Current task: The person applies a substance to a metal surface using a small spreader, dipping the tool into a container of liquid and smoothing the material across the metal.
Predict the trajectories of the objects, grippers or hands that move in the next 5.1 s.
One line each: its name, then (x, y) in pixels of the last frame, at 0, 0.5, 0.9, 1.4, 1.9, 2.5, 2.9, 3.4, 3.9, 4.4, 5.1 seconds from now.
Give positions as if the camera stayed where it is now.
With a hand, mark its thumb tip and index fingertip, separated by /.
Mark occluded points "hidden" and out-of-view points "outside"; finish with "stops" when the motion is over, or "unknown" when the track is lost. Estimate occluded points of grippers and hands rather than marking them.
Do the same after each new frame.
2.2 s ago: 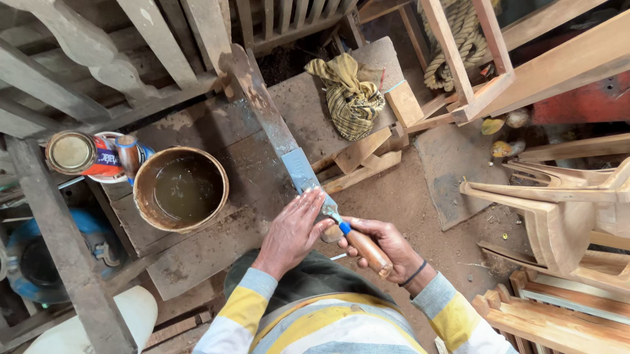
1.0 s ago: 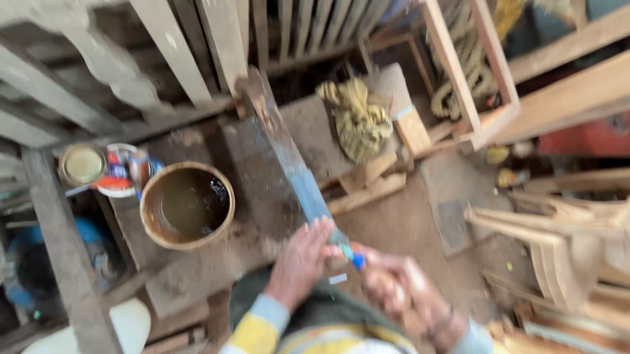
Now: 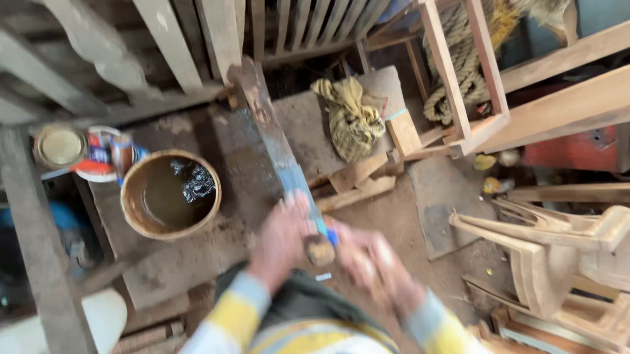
wood-handled chisel with blue collar: (331, 237) (325, 219) (339, 254) (336, 249) (334, 247) (325, 216) (340, 236) (332, 234) (322, 239) (316, 229) (323, 238)
left hand: (305, 224)/(309, 208) (300, 215)/(304, 197) (315, 241)/(310, 216) (314, 236)/(306, 209) (307, 231)/(304, 210) (308, 207)/(302, 184) (319, 228)/(309, 202) (305, 225)/(299, 203) (303, 232)/(289, 206) (291, 225)/(284, 200) (300, 238)/(300, 226)
right hand: (346, 232)/(327, 221) (341, 221)/(321, 211) (351, 253)/(329, 238) (348, 256)/(330, 237) (349, 249)/(330, 236) (343, 217)/(322, 207) (356, 237)/(335, 226) (346, 232)/(326, 223) (337, 241)/(316, 230) (331, 231)/(310, 224) (337, 237)/(324, 235)

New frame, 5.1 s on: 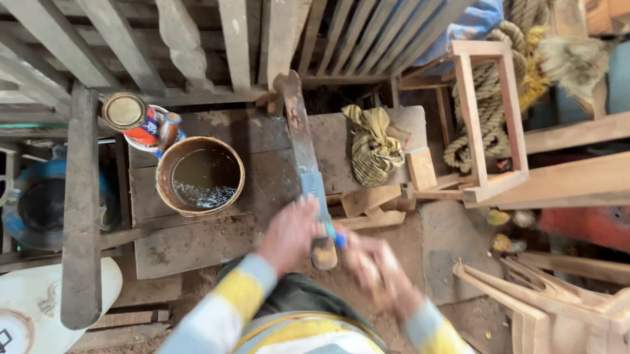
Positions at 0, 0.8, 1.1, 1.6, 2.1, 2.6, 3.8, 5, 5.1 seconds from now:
wood-handled chisel with blue collar: (339, 239) (339, 230) (354, 288) (355, 283) (349, 285) (345, 280) (343, 237) (345, 220) (351, 260)
left hand: (317, 234)/(319, 224) (315, 219)/(315, 198) (330, 263)/(327, 234) (332, 268)/(327, 239) (321, 259)/(320, 231) (321, 259)/(314, 229) (320, 233)/(316, 208) (323, 225)/(326, 207) (325, 247)/(321, 221)
right hand: (352, 240)/(339, 237) (357, 231)/(340, 222) (370, 289)/(352, 276) (367, 277)/(350, 262) (362, 285)/(345, 272) (355, 277)/(339, 260) (357, 236)/(342, 230) (362, 223)/(341, 213) (361, 252)/(347, 247)

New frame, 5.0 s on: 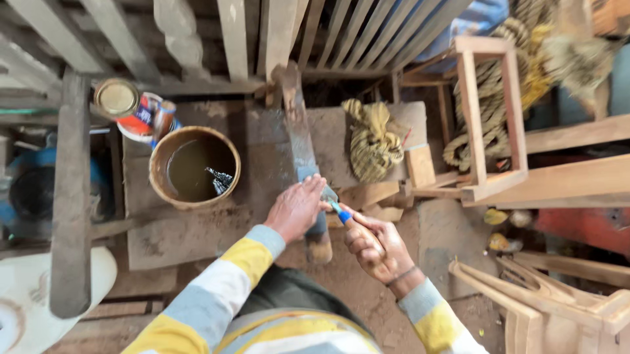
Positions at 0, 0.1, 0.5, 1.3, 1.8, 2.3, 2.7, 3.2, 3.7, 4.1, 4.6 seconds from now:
wood-handled chisel with blue collar: (344, 215) (348, 255) (342, 211) (356, 276) (354, 276) (349, 275) (345, 271) (343, 261) (351, 260) (357, 208) (365, 271)
left hand: (321, 220)/(325, 202) (323, 241)/(320, 216) (325, 200)/(321, 175) (335, 249)/(325, 234) (330, 258)/(330, 229) (332, 261)/(324, 227) (325, 257)/(318, 230) (317, 245)/(315, 219) (328, 247)/(324, 228) (345, 199)/(341, 172) (325, 204)/(328, 188)
right hand: (360, 218)/(340, 208) (359, 247)/(344, 242) (357, 216)/(340, 206) (372, 276)/(353, 262) (365, 265)/(346, 252) (366, 274)/(351, 257) (357, 274)/(341, 258) (355, 267)/(339, 249) (367, 259)/(351, 249) (376, 213)/(358, 205) (396, 276)/(358, 234)

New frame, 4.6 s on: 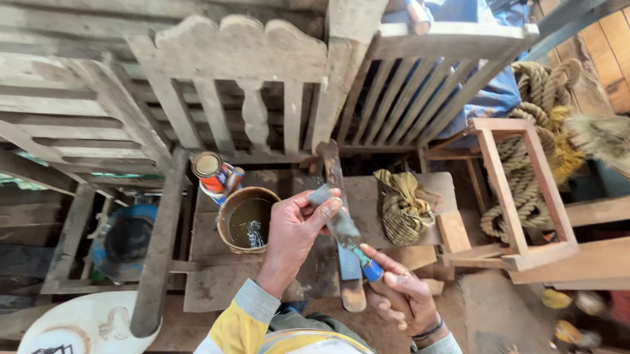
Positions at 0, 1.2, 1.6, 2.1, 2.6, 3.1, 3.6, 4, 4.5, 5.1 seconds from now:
wood-handled chisel with blue collar: (365, 263) (253, 211) (257, 211) (283, 209) (272, 202) (301, 198) (324, 200) (330, 203) (333, 197) (341, 198)
left hand: (334, 204)/(338, 197) (227, 211)/(230, 219) (240, 228)/(242, 226) (252, 224)/(251, 222) (238, 175)/(251, 178) (284, 156)/(287, 143) (319, 157)/(321, 133) (340, 144)/(338, 143) (322, 127)/(338, 133) (342, 135)/(350, 130)
right hand: (392, 274)/(365, 245) (255, 219)/(256, 212) (259, 215)/(257, 213) (295, 211)/(288, 208) (277, 222)/(278, 196) (297, 223)/(297, 202) (314, 222)/(314, 207) (315, 224)/(320, 207) (322, 219)/(328, 199) (339, 220)/(335, 197)

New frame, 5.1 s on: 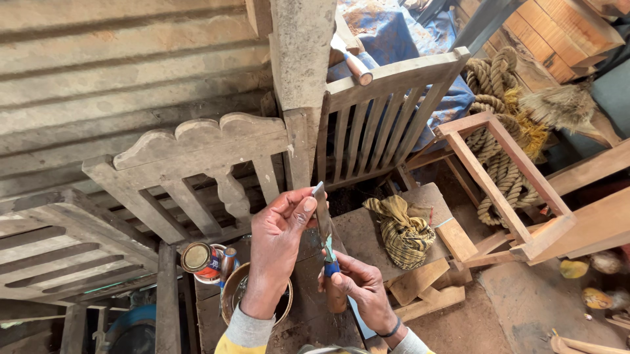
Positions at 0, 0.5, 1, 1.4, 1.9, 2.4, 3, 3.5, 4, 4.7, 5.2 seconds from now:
wood-handled chisel with blue collar: (330, 258) (332, 258) (331, 255) (331, 250) (337, 244) (335, 245) (334, 248) (338, 269) (342, 273) (356, 285) (362, 289)
left hand: (310, 202)/(316, 191) (319, 192)/(318, 185) (317, 187)/(315, 183) (315, 186)/(318, 180) (319, 189)/(315, 192) (308, 188)/(314, 187) (310, 194)/(317, 184) (327, 201)/(326, 194) (327, 201)/(329, 204) (355, 231)/(349, 213) (365, 228)/(355, 214)
right hand: (336, 276)/(325, 252) (343, 273)/(323, 255) (343, 268)/(321, 252) (337, 269)/(326, 247) (331, 260)/(338, 235) (329, 262)/(335, 237) (340, 265)/(335, 239) (354, 271)/(318, 274) (355, 266)/(316, 275) (362, 267)/(349, 288) (365, 269)/(352, 290)

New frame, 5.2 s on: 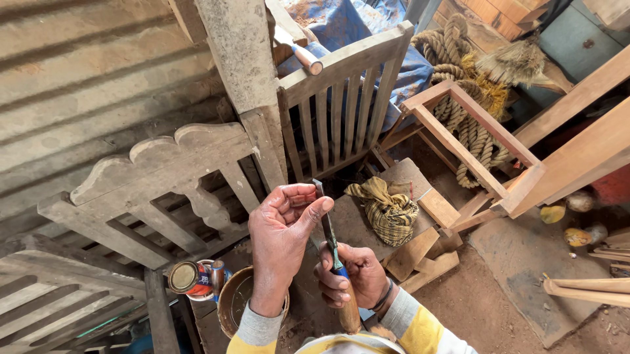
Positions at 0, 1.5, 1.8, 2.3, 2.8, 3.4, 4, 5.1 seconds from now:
wood-handled chisel with blue collar: (337, 262) (319, 246) (324, 247) (344, 257) (361, 251) (388, 230) (394, 229) (421, 230)
left hand: (325, 201)/(315, 191) (292, 196)/(304, 179) (302, 201)/(314, 188) (331, 207)/(338, 201) (358, 214)/(354, 196) (370, 209)/(371, 192) (373, 208)/(367, 189) (401, 207)/(385, 176)
right hand: (340, 244)/(330, 265) (330, 229)/(311, 234) (333, 233)/(316, 231) (351, 248)/(338, 236) (365, 252)/(354, 235) (386, 238)/(389, 222) (389, 238)/(394, 222) (412, 238)/(419, 223)

